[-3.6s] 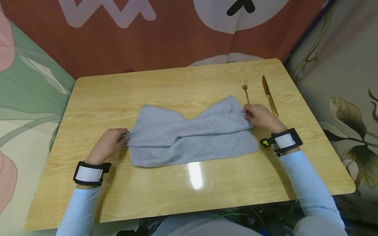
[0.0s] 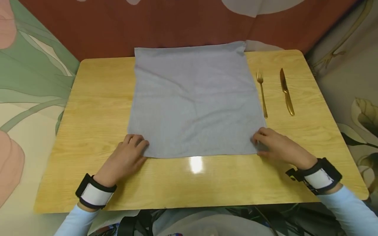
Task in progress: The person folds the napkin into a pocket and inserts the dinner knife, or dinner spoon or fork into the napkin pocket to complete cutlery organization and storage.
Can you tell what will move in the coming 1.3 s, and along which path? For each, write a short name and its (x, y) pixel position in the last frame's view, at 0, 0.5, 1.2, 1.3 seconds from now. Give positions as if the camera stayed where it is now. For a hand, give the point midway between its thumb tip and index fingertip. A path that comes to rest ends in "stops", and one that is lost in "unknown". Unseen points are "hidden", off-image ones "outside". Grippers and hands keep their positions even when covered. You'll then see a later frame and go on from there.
grey cloth napkin: hidden (196, 100) (198, 115) (198, 116)

